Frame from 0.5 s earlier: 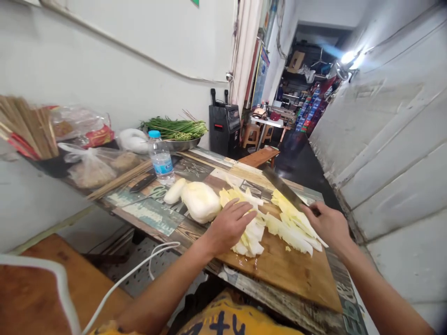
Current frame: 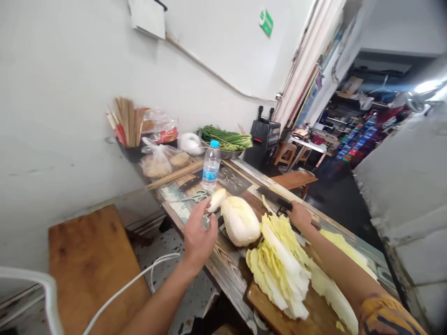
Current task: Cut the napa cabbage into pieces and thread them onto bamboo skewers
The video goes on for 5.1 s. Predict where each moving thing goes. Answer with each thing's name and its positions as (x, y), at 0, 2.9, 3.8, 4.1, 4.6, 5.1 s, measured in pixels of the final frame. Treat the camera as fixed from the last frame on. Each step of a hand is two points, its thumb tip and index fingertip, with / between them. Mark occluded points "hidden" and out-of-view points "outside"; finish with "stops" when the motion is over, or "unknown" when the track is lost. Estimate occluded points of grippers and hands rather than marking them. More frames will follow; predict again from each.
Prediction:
bundle of bamboo skewers: hidden (291, 196) outside outside outside outside
left hand: (210, 213)/(210, 197) (270, 248)/(266, 245) outside outside outside outside
right hand: (287, 210)/(291, 206) outside outside outside outside outside

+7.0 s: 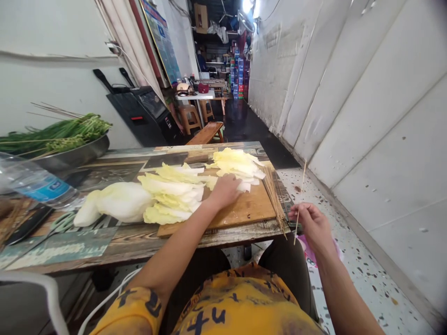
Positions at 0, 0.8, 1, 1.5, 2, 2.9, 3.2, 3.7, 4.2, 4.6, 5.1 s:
single bamboo skewer: (300, 200) (264, 216) (264, 216) (263, 236) (259, 237) (258, 248) (259, 250) (261, 252) (261, 249) (260, 251) (266, 244)
napa cabbage leaf piece: (237, 187) (203, 171) (215, 217) (224, 246) (223, 246) (231, 261) (233, 263) (237, 268) (240, 268) (232, 260) (249, 251)
left hand: (242, 190)/(241, 184) (197, 153)/(203, 161) (216, 187)/(219, 189) (232, 221)/(232, 222) (231, 221)/(233, 224) (243, 243)/(244, 246) (246, 244)/(246, 247) (250, 250)/(247, 254) (256, 250)/(253, 251) (240, 246)/(241, 241) (250, 246)/(254, 239)
right hand: (299, 205)/(297, 208) (278, 234)/(270, 226) (281, 235)/(270, 223) (290, 254)/(273, 240) (288, 254)/(271, 240) (283, 268)/(267, 252) (285, 268)/(268, 253) (282, 267)/(266, 254) (276, 261)/(260, 253) (285, 263)/(270, 256) (271, 252)/(263, 253)

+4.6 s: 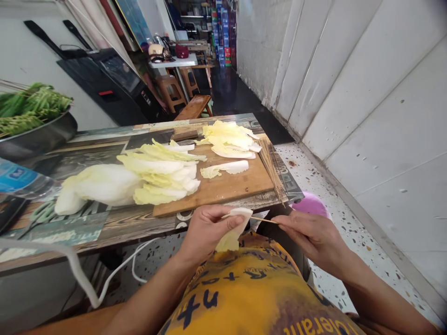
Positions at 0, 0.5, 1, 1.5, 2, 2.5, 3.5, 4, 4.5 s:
single bamboo skewer: (261, 220) (267, 212) (256, 208) (255, 203) (265, 202) (266, 201) (274, 195) (277, 202) (271, 205)
napa cabbage leaf piece: (234, 230) (250, 221) (246, 219) (245, 214) (256, 213) (256, 213) (266, 209) (265, 211) (265, 221)
napa cabbage leaf piece: hidden hidden (173, 166) (167, 152) (231, 208) (179, 158) hidden hidden hidden
napa cabbage leaf piece: (225, 168) (225, 168) (225, 168) (225, 168) (225, 168) (225, 168) (231, 181) (229, 192) (233, 212)
left hand: (241, 217)/(241, 213) (251, 216)/(254, 209) (161, 170)/(174, 166) (167, 160)/(175, 149) (237, 189)/(237, 194) (183, 157)/(184, 152) (249, 194)/(249, 180) (236, 193)/(243, 187) (245, 190)/(247, 194)
right hand: (287, 228)/(272, 223) (272, 219)/(265, 221) (271, 217)/(263, 217) (268, 212)/(260, 211) (278, 211)/(269, 210) (279, 209)/(272, 210) (289, 206)/(281, 206) (290, 212)/(283, 213) (289, 218)/(279, 221)

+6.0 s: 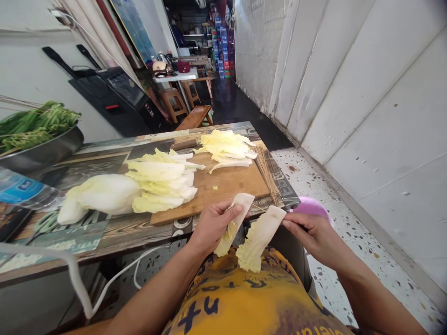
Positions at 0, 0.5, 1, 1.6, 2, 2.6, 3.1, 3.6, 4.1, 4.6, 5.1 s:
single bamboo skewer: (265, 211) (271, 217) (283, 204) (283, 206) (281, 202) (278, 205) (280, 206) (281, 206) (280, 208) (280, 209) (277, 213)
napa cabbage leaf piece: (261, 237) (259, 239) (265, 217) (266, 215) (265, 211) (264, 216) (265, 218) (265, 221) (265, 226) (264, 228) (261, 234)
napa cabbage leaf piece: (235, 223) (242, 235) (254, 209) (257, 207) (255, 204) (254, 207) (254, 209) (254, 210) (254, 217) (253, 218) (247, 225)
napa cabbage leaf piece: (231, 164) (231, 164) (231, 164) (242, 166) (241, 179) (238, 199) (237, 200) (240, 200) (240, 203) (237, 211) (231, 215)
left hand: (244, 207)/(248, 209) (252, 217)/(254, 215) (228, 174)/(229, 168) (240, 168)/(242, 162) (245, 181)/(242, 180) (249, 188)/(250, 190) (248, 189)/(249, 188) (251, 190)/(252, 191) (252, 191)/(250, 201) (252, 196)/(250, 207) (246, 201)/(249, 203)
right hand: (285, 223)/(273, 226) (279, 225)/(268, 229) (289, 214)/(283, 220) (291, 215)/(287, 222) (289, 211)/(285, 216) (288, 214)/(282, 219) (291, 217)/(284, 221) (291, 217)/(281, 219) (292, 220)/(283, 225) (289, 219)/(288, 234) (287, 224)/(284, 237)

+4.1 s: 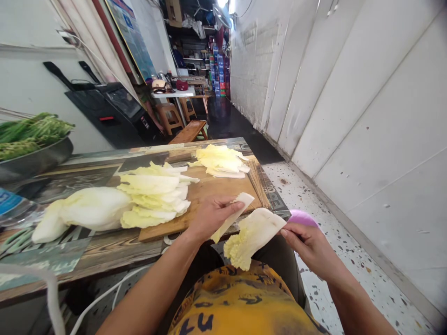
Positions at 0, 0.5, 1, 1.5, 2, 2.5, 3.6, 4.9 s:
single bamboo skewer: (271, 221) (270, 221) (268, 225) (267, 221) (251, 243) (259, 268) (258, 265) (229, 217)
napa cabbage leaf piece: (256, 239) (256, 241) (253, 246) (250, 239) (243, 246) (253, 268) (251, 265) (231, 200)
napa cabbage leaf piece: (246, 230) (245, 231) (240, 237) (239, 231) hidden hidden (236, 259) (222, 199)
napa cabbage leaf piece: (233, 216) (230, 224) (225, 228) (225, 226) hidden hidden (225, 257) (212, 196)
left hand: (244, 204)/(243, 214) (244, 209)/(242, 220) (239, 214)/(241, 216) (230, 212)/(233, 198) (242, 239)/(245, 239) (241, 260)/(250, 253) unknown
right hand: (282, 232)/(273, 237) (279, 231)/(278, 246) (277, 236)/(275, 249) (274, 229)/(269, 238) (262, 249)/(256, 251) (271, 273)/(267, 288) (274, 269)/(267, 278) (233, 220)/(232, 221)

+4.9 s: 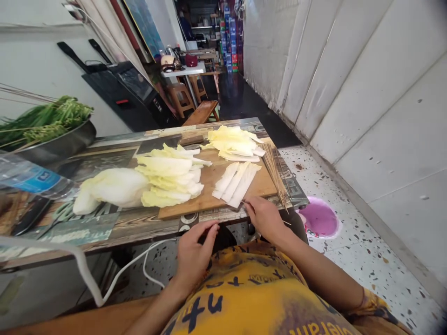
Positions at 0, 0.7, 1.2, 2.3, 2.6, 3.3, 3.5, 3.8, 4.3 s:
single bamboo skewer: (243, 201) (250, 203) (247, 202) (341, 177) (342, 183) (286, 206) (278, 204) (271, 204) (271, 203)
napa cabbage leaf piece: (245, 184) (251, 182) (251, 181) (312, 192) (308, 202) (272, 225) (268, 222) (262, 224) (262, 223)
napa cabbage leaf piece: (235, 182) (242, 178) (241, 178) (308, 176) (306, 186) (262, 214) (258, 212) (253, 214) (252, 213)
napa cabbage leaf piece: (226, 180) (232, 175) (231, 175) (307, 164) (305, 173) (253, 204) (249, 203) (244, 205) (244, 204)
napa cabbage leaf piece: hidden hidden hidden (254, 156) (250, 163) (232, 191) (229, 197) stops
left hand: (220, 225)/(221, 214) (239, 209)/(242, 191) (238, 207)/(241, 193) (254, 159)/(254, 161) unknown
right hand: (247, 204)/(245, 205) (257, 208)/(251, 207) (254, 206)/(250, 208) (342, 199)/(341, 208) (345, 207)/(346, 223) (294, 218)/(292, 227) (286, 216)/(287, 229) (281, 216)/(281, 227) (281, 216)/(280, 226)

